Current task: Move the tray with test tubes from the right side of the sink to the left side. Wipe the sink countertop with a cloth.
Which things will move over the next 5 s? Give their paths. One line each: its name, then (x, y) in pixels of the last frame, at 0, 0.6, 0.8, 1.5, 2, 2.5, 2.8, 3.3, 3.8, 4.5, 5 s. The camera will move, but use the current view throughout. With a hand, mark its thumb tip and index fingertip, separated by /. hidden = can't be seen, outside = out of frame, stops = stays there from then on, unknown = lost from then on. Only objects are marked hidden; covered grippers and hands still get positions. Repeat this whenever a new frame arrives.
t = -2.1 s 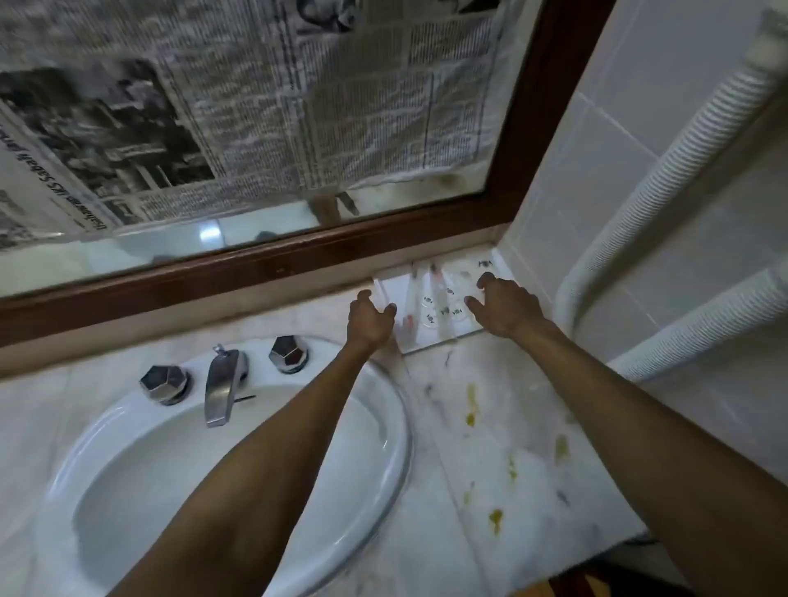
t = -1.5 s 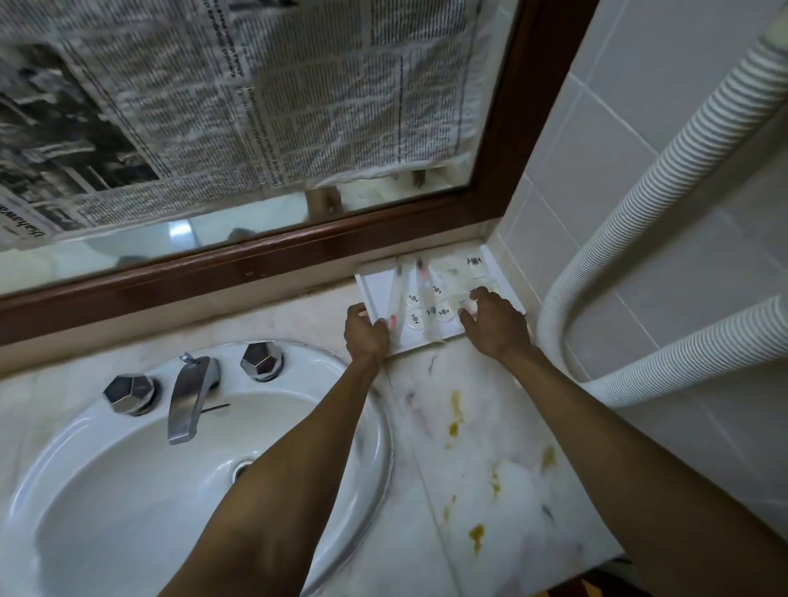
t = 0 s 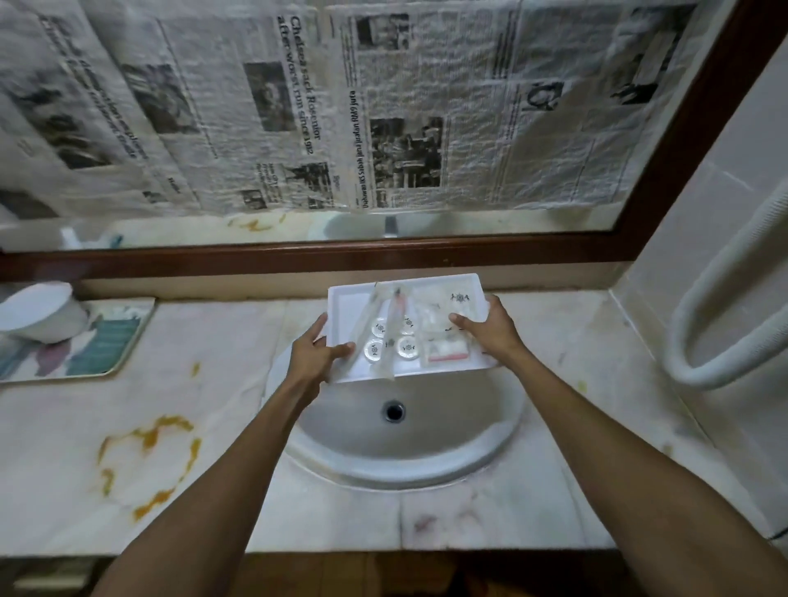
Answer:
white tray with tubes and packets: (410, 327) (211, 376) (135, 389) outside outside outside outside outside stops
left hand: (356, 348)/(329, 316) (130, 428)/(96, 398) (48, 445)/(7, 423) outside outside outside outside outside outside (81, 345)/(74, 347) (102, 344)/(90, 343)
right hand: (450, 316)/(475, 301) (239, 380)/(272, 332) (161, 383)/(197, 335) outside/(23, 397) outside/(2, 415) outside outside outside outside/(8, 388) (132, 330)/(152, 326) (122, 346)/(132, 335)

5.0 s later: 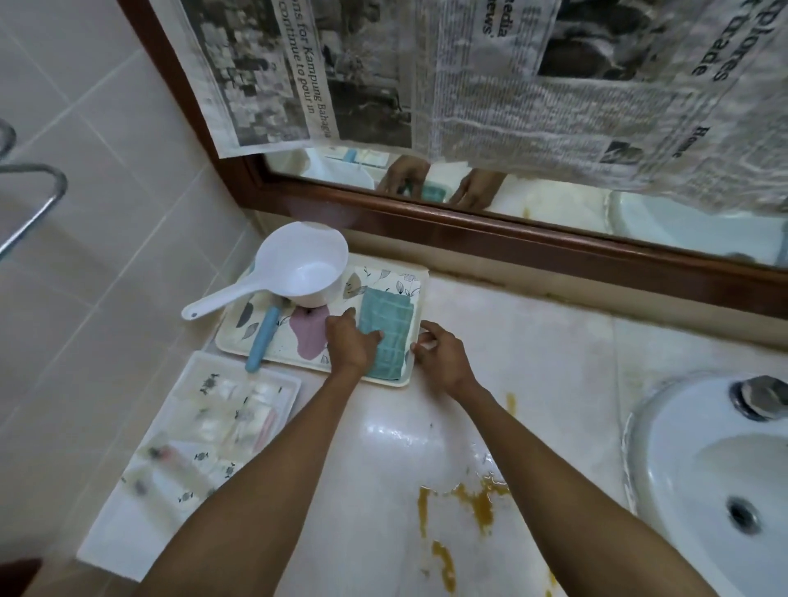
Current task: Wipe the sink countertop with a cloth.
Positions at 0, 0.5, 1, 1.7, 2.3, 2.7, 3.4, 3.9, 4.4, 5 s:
teal cloth: (385, 332) (408, 317) (504, 331) (463, 309) (508, 320) (568, 401) (570, 387) (503, 399) (487, 352) (516, 382)
left hand: (382, 334)/(360, 324) (412, 304)/(403, 277) (506, 313)/(492, 285) (499, 310)/(489, 287) (542, 325)/(539, 302) (599, 429)/(611, 402) (604, 413)/(611, 389) (539, 420)/(541, 390) (518, 362)/(519, 337) (543, 404)/(552, 380)
right hand: (415, 347)/(417, 328) (450, 336)/(456, 317) (607, 357)/(614, 339) (627, 366)/(633, 349) (640, 365)/(639, 355) (671, 377)/(669, 362) (665, 373)/(656, 366) (659, 379)/(643, 378) (660, 380)/(643, 381) (628, 404)/(624, 394)

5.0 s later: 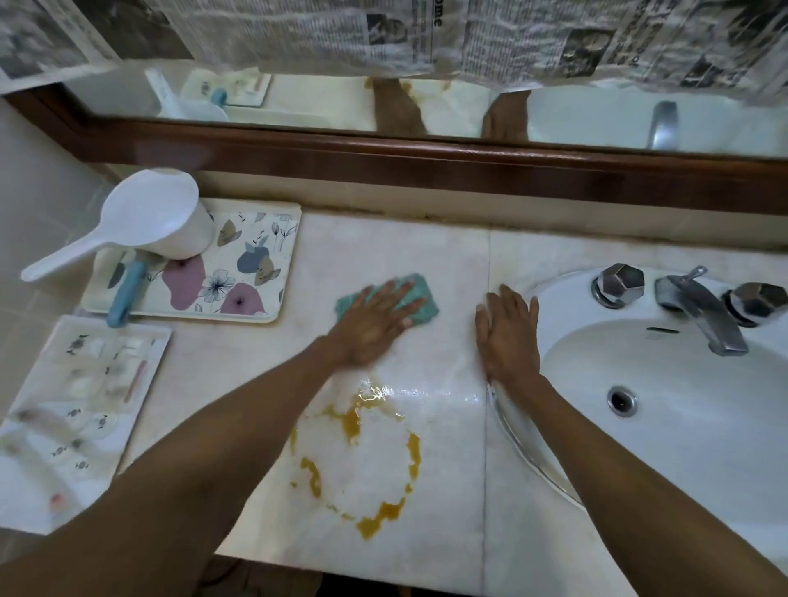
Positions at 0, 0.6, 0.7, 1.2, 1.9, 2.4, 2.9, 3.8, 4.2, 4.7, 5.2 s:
teal cloth: (388, 304) (266, 415) (241, 418) (257, 478) (235, 432) (264, 502) (334, 539) (309, 505) (303, 541) (322, 357) (400, 477)
left hand: (406, 319)/(419, 297) (290, 429)/(305, 394) (263, 428)/(279, 392) (279, 501)/(302, 460) (262, 435)/(271, 398) (286, 526)/(310, 482) (363, 568)/(385, 522) (343, 506)/(338, 462) (332, 552)/(341, 507) (341, 351)/(336, 324) (433, 501)/(438, 458)
right hand: (486, 308)/(492, 302) (433, 355)/(447, 329) (431, 365)/(444, 341) (436, 408)/(448, 382) (446, 421)/(452, 397) (440, 425)/(450, 401) (442, 427)/(449, 405) (459, 445)/(456, 427) (465, 438)/(464, 436) (489, 386)/(496, 357) (496, 406)/(500, 368)

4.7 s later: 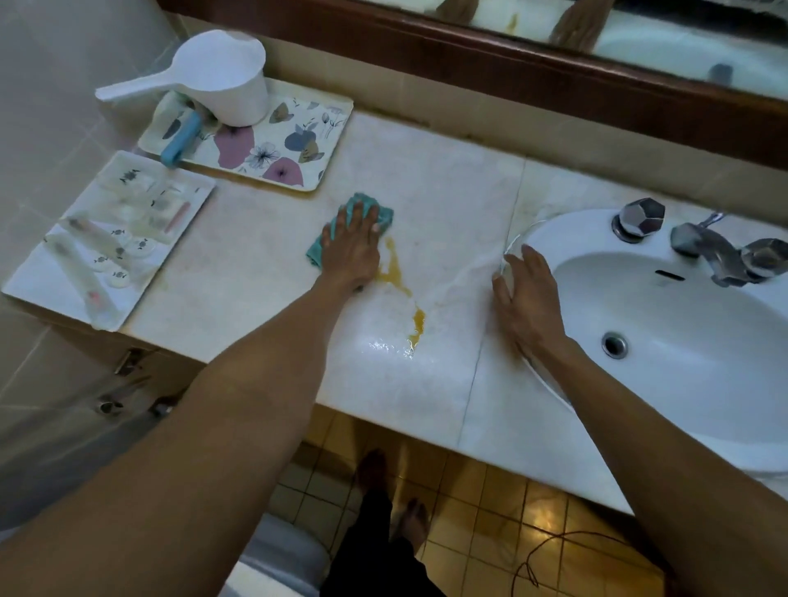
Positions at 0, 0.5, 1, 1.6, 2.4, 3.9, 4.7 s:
teal cloth: (350, 231) (403, 337) (410, 414) (257, 320) (308, 294) (544, 445) (602, 479)
left hand: (368, 227)/(368, 205) (429, 360)/(441, 329) (434, 439)/(452, 410) (282, 327)/(292, 297) (337, 298)/(334, 268) (574, 472)/(583, 431) (644, 475)/(606, 435)
right hand: (500, 276)/(510, 257) (502, 294)/(513, 265) (496, 334)/(507, 304) (425, 302)/(435, 279) (461, 318)/(471, 294) (624, 403)/(612, 405) (782, 477)/(760, 450)

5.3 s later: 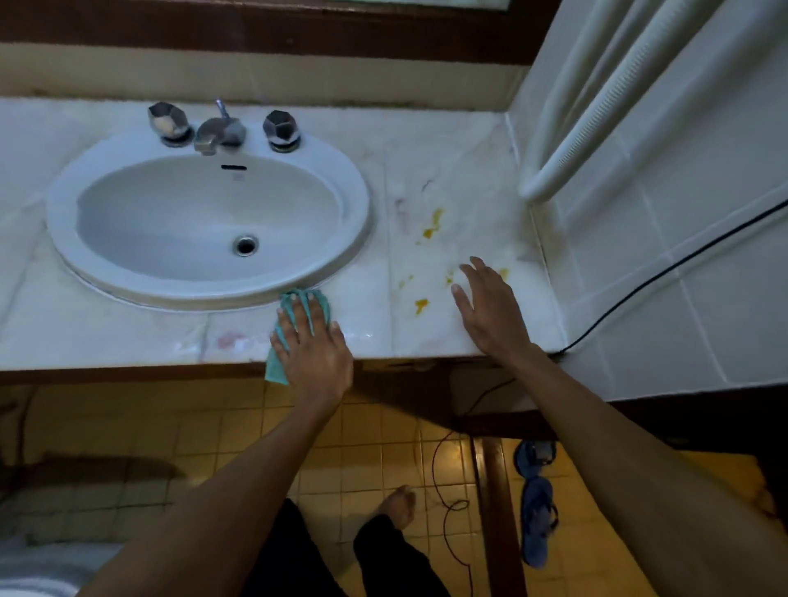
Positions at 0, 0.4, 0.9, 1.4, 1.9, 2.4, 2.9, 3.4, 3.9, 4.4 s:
teal cloth: (297, 335) (380, 297) (388, 282) (401, 298) (481, 301) (487, 297) (510, 283) (505, 224) (430, 282) (435, 209)
left hand: (332, 325)/(306, 298) (410, 294)/(399, 264) (415, 286)/(416, 256) (420, 320)/(436, 292) (504, 324)/(520, 301) (511, 317)/(523, 291) (530, 302)/(544, 274) (524, 237)/(532, 220) (443, 300)/(458, 276) (455, 211)/(447, 190)
right hand: (457, 289)/(463, 270) (520, 312)/(539, 290) (528, 316)/(540, 293) (546, 317)/(551, 300) (570, 309)/(560, 299) (571, 306)/(558, 299) (579, 314)/(567, 304) (553, 315)/(556, 302) (541, 292)/(538, 286) (515, 257)/(516, 254)

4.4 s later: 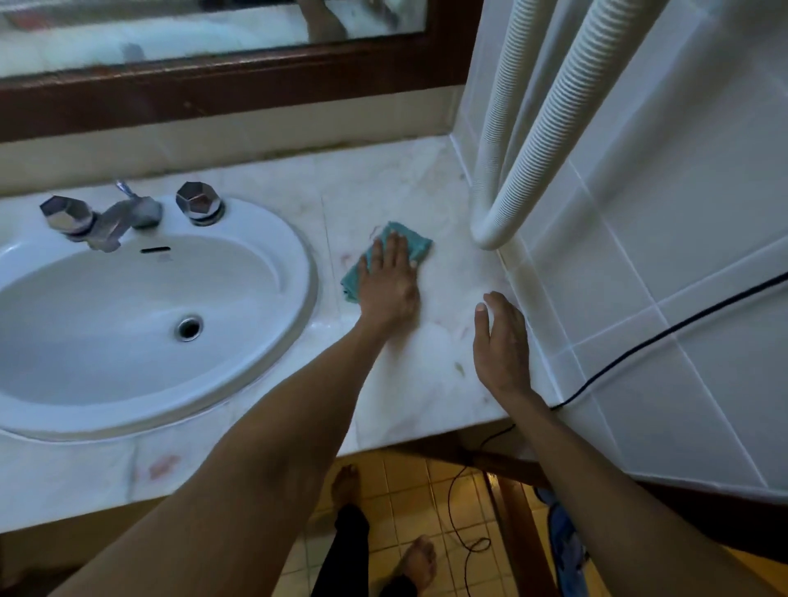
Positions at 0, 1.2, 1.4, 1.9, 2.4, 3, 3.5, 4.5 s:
teal cloth: (387, 261) (351, 222) (332, 187) (329, 175) (406, 157) (440, 202) (419, 148) (383, 290)
left hand: (408, 261)/(397, 237) (369, 230)/(368, 205) (351, 192)/(351, 170) (350, 170)/(342, 151) (428, 157)/(426, 139) (456, 217)/(473, 202) (437, 151)/(446, 137) (409, 302)/(411, 273)
right hand: (483, 307)/(484, 299) (429, 239)/(443, 231) (413, 219)/(428, 211) (417, 220)/(430, 205) (440, 226)/(456, 211) (461, 245)/(476, 235) (439, 223)/(456, 214) (456, 296)/(464, 276)

